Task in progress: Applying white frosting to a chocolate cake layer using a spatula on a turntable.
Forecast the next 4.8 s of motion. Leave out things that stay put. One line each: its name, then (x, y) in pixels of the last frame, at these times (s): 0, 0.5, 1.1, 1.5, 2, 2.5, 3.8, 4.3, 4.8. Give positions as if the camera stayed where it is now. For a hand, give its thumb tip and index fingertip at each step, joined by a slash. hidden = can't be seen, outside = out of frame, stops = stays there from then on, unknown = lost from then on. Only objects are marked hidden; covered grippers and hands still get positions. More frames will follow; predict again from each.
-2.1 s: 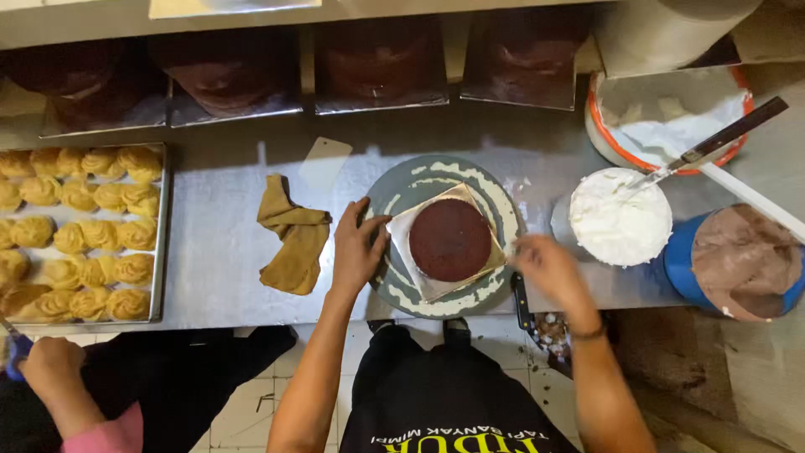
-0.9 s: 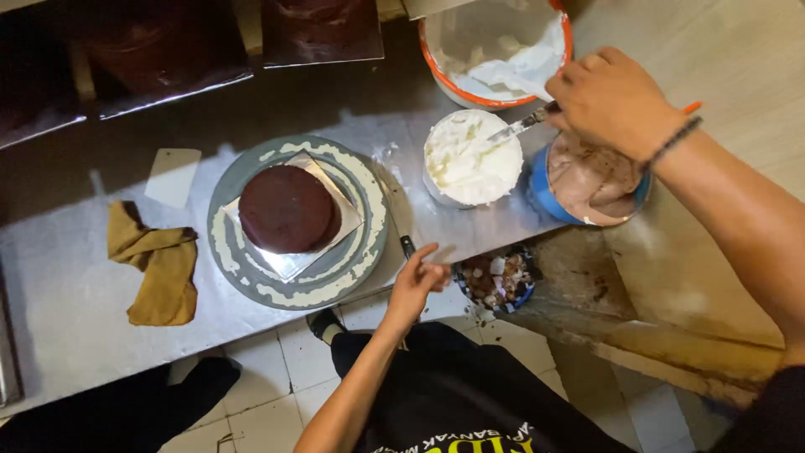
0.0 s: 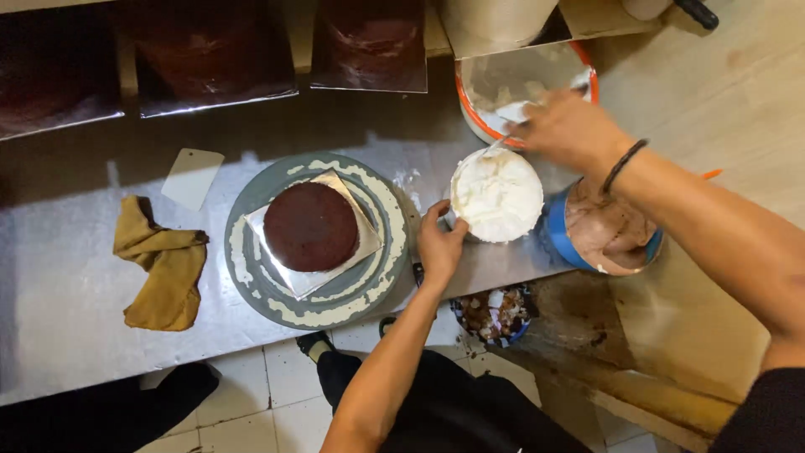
gray-green cake turntable: (316, 240) (316, 240) (316, 240) (316, 240) (316, 240) (316, 240) (316, 240) (316, 240) (304, 229)
chocolate cake on foil board: (311, 228) (311, 228) (311, 228) (311, 228) (311, 228) (311, 228) (311, 228) (311, 228) (299, 216)
brown-handled offset spatula: (518, 130) (547, 209) (509, 226) (365, 239) (544, 192) (539, 207) (522, 195) (522, 217) (522, 217)
black-handled palette knife: (416, 267) (416, 267) (416, 267) (416, 267) (416, 267) (416, 267) (416, 267) (400, 250) (385, 206)
mustard-brown cloth: (162, 263) (162, 263) (162, 263) (162, 263) (162, 263) (162, 263) (162, 263) (124, 252) (121, 259)
left hand: (461, 219)/(447, 202) (460, 218)/(448, 200) (439, 296)/(439, 278) (423, 317)/(422, 301) (444, 279)/(438, 247) (449, 244)/(440, 201) (176, 285)/(153, 275) (150, 294)/(145, 288) (216, 202)/(212, 190)
right hand: (520, 143)/(508, 133) (565, 206)/(559, 216) (538, 263)/(526, 245) (418, 261)/(407, 241) (589, 218)/(578, 194) (552, 206)/(544, 205) (552, 175)/(559, 174) (393, 262)/(404, 236) (372, 245)/(378, 238)

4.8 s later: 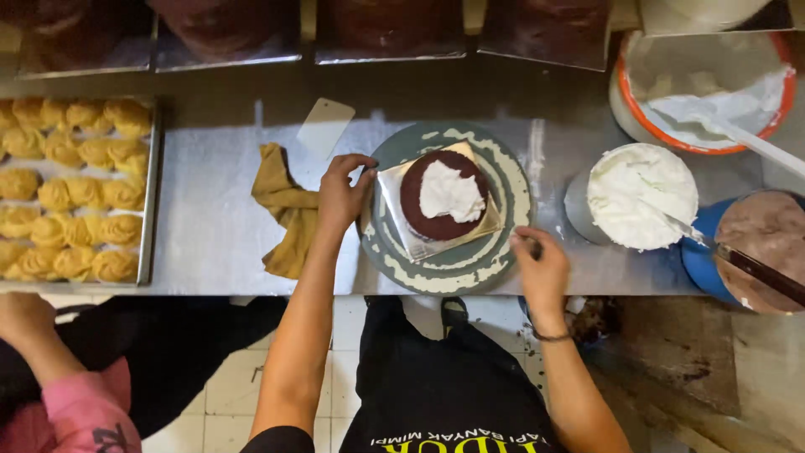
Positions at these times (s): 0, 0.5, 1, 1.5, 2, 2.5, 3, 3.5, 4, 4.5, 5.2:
gray-green cake turntable: (444, 209) (447, 202) (433, 199) (430, 201) (426, 201) (426, 197) (428, 199) (435, 199) (432, 196) (427, 197) (422, 200)
chocolate cake on foil board: (444, 196) (444, 194) (431, 190) (429, 190) (425, 190) (426, 185) (431, 188) (438, 184) (433, 183) (427, 184) (420, 189)
black-handled palette knife: (535, 201) (532, 189) (577, 202) (497, 210) (487, 228) (512, 205) (492, 225) (541, 167) (538, 179) (502, 198) (508, 227)
mustard-brown cloth: (287, 211) (287, 211) (287, 211) (287, 211) (287, 211) (287, 211) (287, 211) (277, 199) (341, 190) (332, 226) (332, 226)
left hand: (372, 171)/(370, 158) (377, 169)/(375, 160) (351, 253)/(347, 249) (405, 255)/(359, 239) (414, 259)/(372, 249) (429, 265)/(406, 255) (365, 255)/(359, 243) (296, 239)/(292, 232) (352, 193)/(347, 187) (345, 225)/(353, 224) (346, 236)/(342, 220)
right hand: (515, 238)/(520, 232) (505, 230)/(508, 231) (565, 254)/(572, 229) (543, 250)/(518, 225) (538, 268)/(519, 242) (545, 242)/(530, 213) (539, 270)/(520, 247) (532, 233)/(540, 215) (525, 242)/(535, 224) (538, 242)/(526, 211) (545, 271)/(536, 238)

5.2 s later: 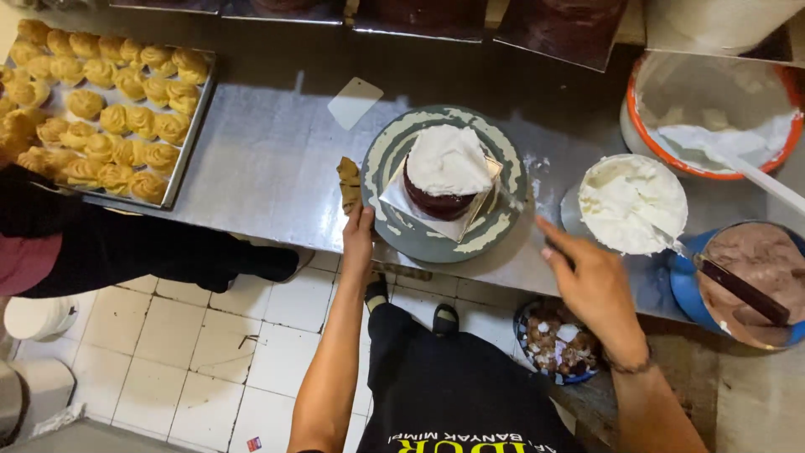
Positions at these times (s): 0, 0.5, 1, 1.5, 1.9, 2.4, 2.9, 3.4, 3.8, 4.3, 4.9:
chocolate cake on foil board: (444, 172) (451, 168) (447, 161) (448, 166) (451, 167) (449, 167) (450, 161) stops
black-handled palette knife: (516, 205) (497, 225) (503, 216) (528, 204) (501, 224) (495, 214) (506, 213) (501, 214) (502, 215) (500, 217) (494, 215)
left hand: (368, 207)/(368, 195) (373, 214)/(374, 205) (385, 226)/(387, 215) (382, 218)/(378, 204) (382, 226)/(384, 218) (415, 248)/(416, 242) (383, 216)/(387, 206) (414, 240)/(421, 239) (436, 246)/(438, 251) (441, 258)/(446, 264) (418, 243)/(427, 248)
right hand: (543, 250)/(539, 215) (543, 262)/(514, 230) (540, 263)/(529, 236) (552, 255)/(549, 220) (545, 267)/(522, 239) (529, 271)/(521, 241) (535, 265)/(529, 230) (529, 268)/(523, 237) (527, 272)/(523, 238) (520, 274)/(518, 235) (516, 273)/(515, 234)

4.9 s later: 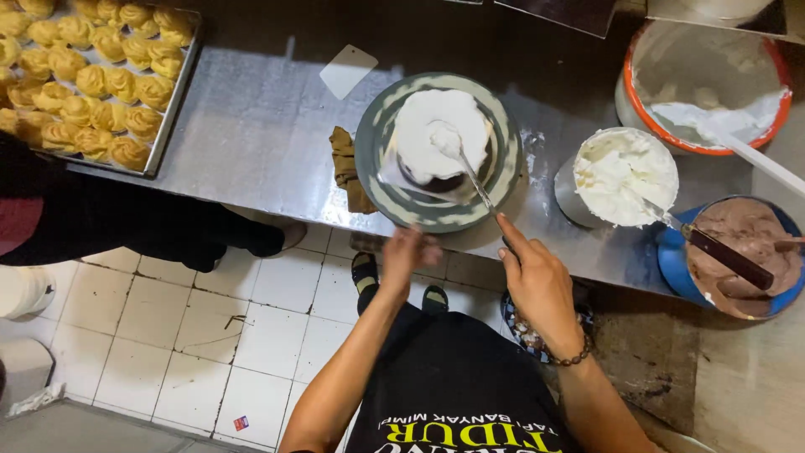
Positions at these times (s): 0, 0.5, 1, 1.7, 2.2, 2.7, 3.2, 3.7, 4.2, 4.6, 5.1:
gray-green cake turntable: (438, 152) (437, 153) (428, 157) (439, 176) (439, 176) (439, 176) (439, 176) (424, 171) (440, 162) (439, 164) (449, 163)
chocolate cake on foil board: (440, 138) (438, 139) (434, 142) (441, 163) (441, 163) (441, 163) (441, 163) (428, 156) (448, 147) (442, 151) (453, 154)
brown-handled offset spatula: (691, 234) (691, 234) (691, 234) (691, 234) (716, 206) (752, 157) (748, 140) stops
black-handled palette knife: (482, 194) (473, 196) (545, 228) (716, 314) outside (758, 352) (694, 256) (645, 229) (444, 120) (387, 148) (392, 119)
left hand: (404, 225)/(413, 230) (437, 243)/(444, 243) (383, 225)/(398, 218) (511, 320)/(520, 309) (793, 233)/outside (754, 172)/(750, 160) (481, 306)/(488, 304) (398, 259)/(399, 243) (416, 229)/(424, 223) (407, 223)/(416, 215) (428, 233)/(437, 225)
right hand: (502, 252)/(502, 213) (490, 251)/(491, 211) (561, 283)/(551, 252) (718, 373)/(745, 364) outside (778, 420)/(790, 407) (732, 270)/(724, 262) (689, 255)/(678, 251) (496, 87)/(470, 86) (409, 138)/(412, 118) (410, 109)/(401, 99)

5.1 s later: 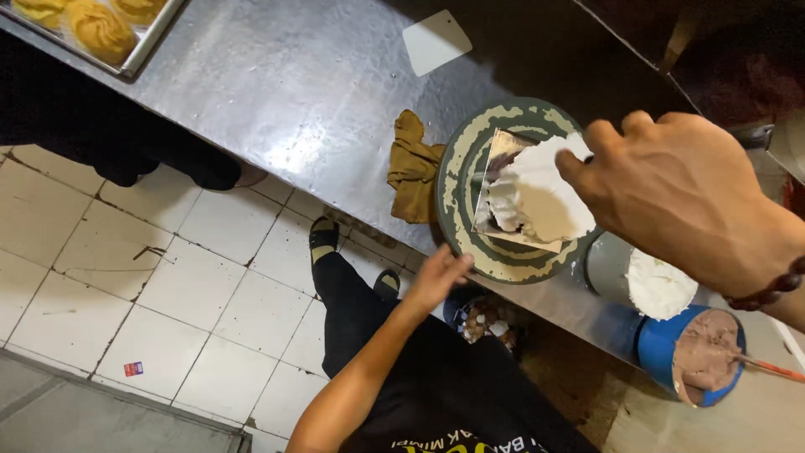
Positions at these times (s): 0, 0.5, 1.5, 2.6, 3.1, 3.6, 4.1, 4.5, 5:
gray-green cake turntable: (518, 190) (518, 189) (505, 186) (500, 182) stops
chocolate cake on foil board: (535, 189) (530, 190) (532, 187) (524, 182) (526, 190) (513, 189) (521, 185) (507, 189) (508, 188)
black-handled palette knife: (566, 170) (554, 163) (594, 195) (669, 332) (583, 213) (530, 200) (548, 152) (521, 187) (515, 171)
left hand: (464, 251)/(467, 240) (472, 259)/(476, 252) (461, 259)/(464, 246) (451, 251)/(450, 248) (465, 245)/(455, 233) (467, 244)/(458, 229) stops
right hand: (610, 183)/(592, 154) (592, 187)/(607, 166) (664, 221)/(652, 188) (701, 367)/(687, 359) (644, 237)/(610, 200) (578, 212)/(580, 185) (578, 186)/(570, 147) (570, 201)/(570, 178) (574, 188)/(572, 163)

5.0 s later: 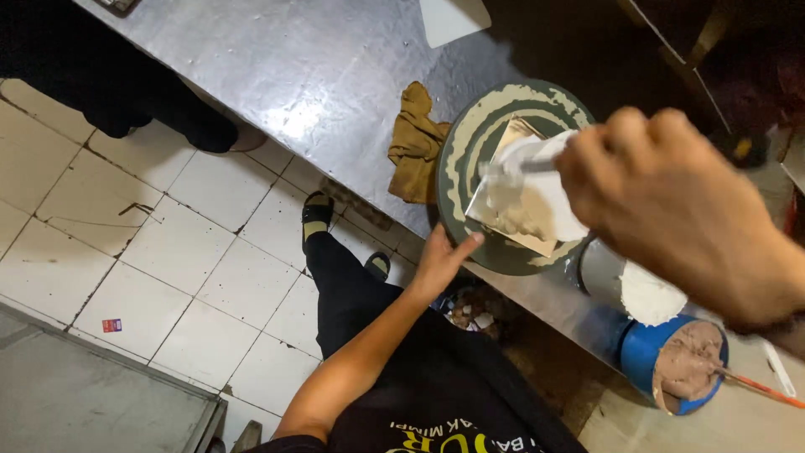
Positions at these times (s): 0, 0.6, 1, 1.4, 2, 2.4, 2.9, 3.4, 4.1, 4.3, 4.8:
chocolate cake on foil board: (530, 186) (531, 186) (532, 190) (525, 188) (531, 182) (530, 182) (531, 179) (546, 177) (538, 170) (538, 170) (546, 166)
black-handled palette knife: (553, 164) (554, 192) (557, 169) (551, 197) (562, 146) (555, 179) (565, 171) (603, 184) (689, 358) (675, 366) (683, 244)
left hand: (478, 236)/(471, 217) (470, 230)/(467, 209) (479, 247)/(474, 229) (477, 243)/(475, 231) (489, 247)/(486, 235) (470, 230)/(467, 214) (478, 246)/(477, 235) (477, 246)/(474, 230) (580, 351)/(589, 292) (594, 349)/(594, 285) (469, 250)/(474, 242)
right hand: (615, 189)/(616, 162) (601, 205)/(584, 179) (613, 184)/(617, 160) (607, 209)/(601, 180) (602, 168)/(613, 146) (619, 197)/(620, 176) (603, 196)/(601, 172) (673, 212)/(652, 176) (715, 383)/(704, 367) (697, 388)/(689, 383) (765, 286)/(748, 253)

